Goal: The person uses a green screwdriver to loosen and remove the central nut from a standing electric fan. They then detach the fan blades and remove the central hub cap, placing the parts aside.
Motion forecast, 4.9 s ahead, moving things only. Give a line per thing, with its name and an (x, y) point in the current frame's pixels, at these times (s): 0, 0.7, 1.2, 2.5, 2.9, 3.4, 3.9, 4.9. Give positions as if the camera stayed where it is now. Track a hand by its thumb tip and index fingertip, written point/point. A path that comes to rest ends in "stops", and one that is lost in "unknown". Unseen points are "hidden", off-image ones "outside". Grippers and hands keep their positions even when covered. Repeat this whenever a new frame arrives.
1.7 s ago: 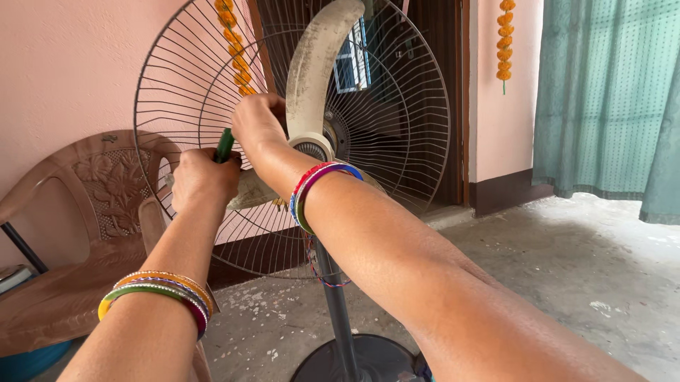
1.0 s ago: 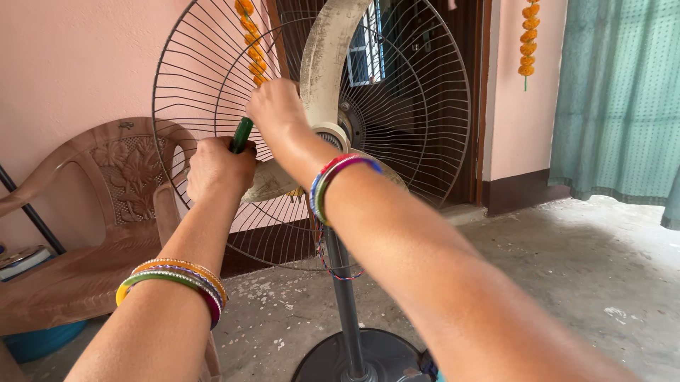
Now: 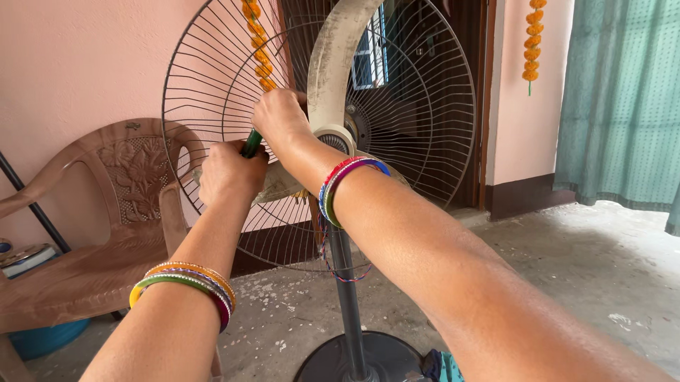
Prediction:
green-handled screwdriver: (252, 144) (253, 145) (251, 144) (248, 143) (260, 133) (256, 162) (285, 189) (282, 163)
cream three-blade fan propeller: (333, 141) (329, 144) (331, 142) (325, 137) (323, 147) (320, 152) (323, 152) (319, 146)
left hand: (262, 151)/(253, 150) (266, 151)/(256, 151) (265, 155)/(254, 155) (264, 146)/(255, 149) (271, 144)/(261, 132) (271, 163)/(272, 151) (299, 182)/(291, 168) (296, 156)/(294, 142)
right hand: (287, 122)/(285, 120) (281, 119)/(278, 121) (290, 129)/(286, 122) (281, 112)/(280, 113) (297, 104)/(316, 108) (344, 98)/(342, 86) (366, 152)/(372, 125) (309, 167)/(327, 141)

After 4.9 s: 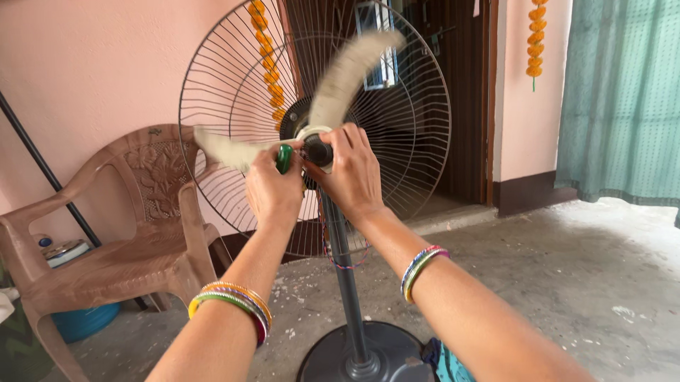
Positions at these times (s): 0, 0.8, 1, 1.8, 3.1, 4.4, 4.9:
green-handled screwdriver: (284, 161) (272, 161) (268, 152) (266, 155) stops
cream three-blade fan propeller: (317, 145) (307, 136) (303, 146) (304, 142) (303, 146) (305, 145) (301, 140)
round dark grey ribbed hub cap: (319, 150) (307, 144) (303, 150) hidden hidden hidden hidden
left hand: (296, 155)/(295, 143) (289, 154)/(286, 152) (285, 146)/(284, 135) (286, 148)/(285, 142) (286, 156)/(285, 146) stops
right hand: (308, 164)/(324, 141) (320, 158)/(302, 131) (309, 158)/(304, 124) (301, 152)/(287, 130) (304, 148)/(299, 130) (308, 151)/(301, 130) (305, 149)/(287, 130)

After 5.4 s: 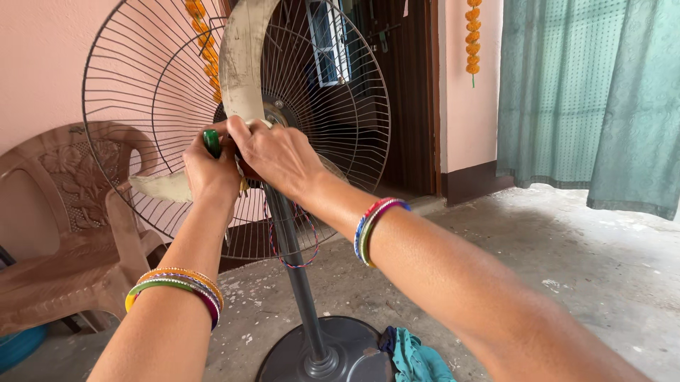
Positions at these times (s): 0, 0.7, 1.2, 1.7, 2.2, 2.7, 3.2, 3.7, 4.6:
green-handled screwdriver: (214, 145) (213, 156) (215, 157) stops
left hand: (229, 143)/(229, 131) (233, 148)/(229, 143) (233, 145)/(231, 144) (233, 149)/(230, 146) (234, 149)/(229, 145) (232, 155)/(229, 146) stops
right hand: (244, 149)/(241, 122) (257, 155)/(240, 123) (256, 164)/(244, 117) (247, 165)/(256, 116) (252, 164)/(256, 116) (256, 160)/(246, 117) (250, 161)/(239, 123) (252, 160)/(242, 125) (253, 154)/(234, 121)

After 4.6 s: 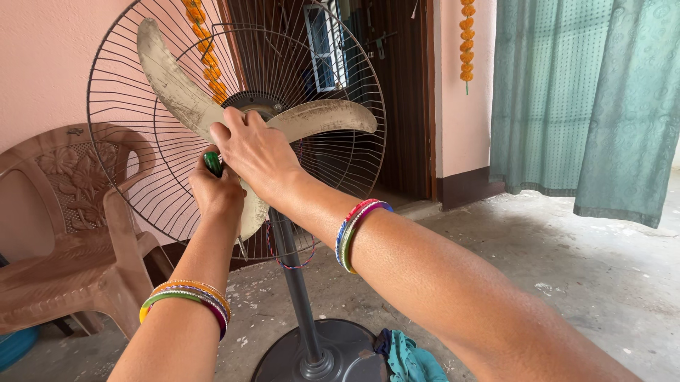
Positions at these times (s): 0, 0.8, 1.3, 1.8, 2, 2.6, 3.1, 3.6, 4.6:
green-handled screwdriver: (215, 166) (212, 167) (214, 168) (214, 165) (217, 163) (219, 158) (209, 206) (224, 235) outside
cream three-blade fan propeller: (246, 135) (243, 135) (245, 138) (239, 130) (240, 130) (250, 123) (256, 192) (258, 149) hidden
left hand: (232, 163)/(227, 151) (229, 161)/(224, 152) (228, 160)/(220, 149) (224, 156)/(221, 149) (230, 154)/(224, 153) (235, 154)/(226, 143) (234, 182)/(229, 181) (252, 212)/(249, 195) outside/(208, 376)
right hand: (252, 157)/(234, 125) (247, 154)/(237, 121) (235, 146)/(231, 118) (244, 144)/(234, 109) (238, 143)/(222, 115) (248, 142)/(236, 116) unknown

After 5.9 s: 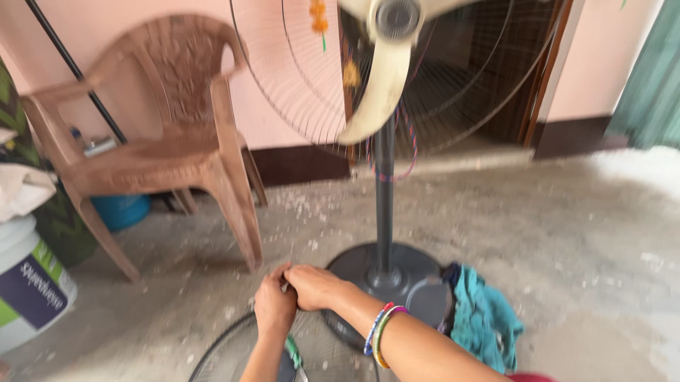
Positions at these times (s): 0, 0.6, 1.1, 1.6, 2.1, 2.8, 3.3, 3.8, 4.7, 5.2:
cream three-blade fan propeller: (394, 17) (394, 17) (380, 16) (382, 31) (386, 38) (398, 40) (390, 22) (407, 29) (397, 31) (392, 26)
round dark grey ribbed hub cap: (396, 16) (396, 16) (381, 24) (388, 36) (393, 42) hidden hidden (425, 36) (417, 33) (411, 27)
pedestal fan head with wire guard: (391, 21) (391, 21) (391, 21) (391, 21) (391, 21) (407, 16) (386, 14) (391, 8) outside outside
left hand: (290, 284)/(287, 262) (347, 75)/(345, 38) (360, 20)/outside (368, 37)/outside outside outside outside outside (408, 0)/outside outside
right hand: (301, 297)/(288, 285) (363, 77)/(347, 65) (403, 34)/outside (397, 47)/outside (403, 49)/outside (364, 24)/outside (372, 22)/outside (411, 35)/outside (424, 38)/outside (422, 23)/(449, 11)

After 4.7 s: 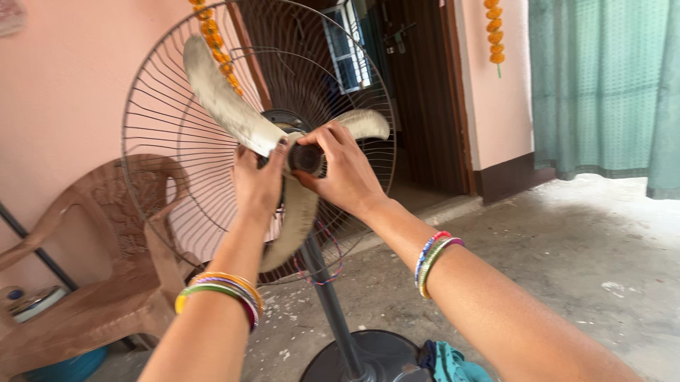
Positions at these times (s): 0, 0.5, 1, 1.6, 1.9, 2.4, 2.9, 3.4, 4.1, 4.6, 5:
cream three-blade fan propeller: (296, 152) (295, 151) (292, 140) stops
left hand: (285, 142)/(270, 141) (275, 139)/(270, 139) (273, 131)/(263, 138) stops
right hand: (300, 175)/(306, 141) (294, 166)/(316, 149) (291, 160)/(309, 131) (289, 164)/(314, 136) (300, 172)/(298, 135) (294, 171)/(302, 137) (296, 173)/(300, 137) (294, 173)/(299, 133) (291, 168)/(305, 131) (301, 177)/(296, 138) (284, 164)/(316, 131)

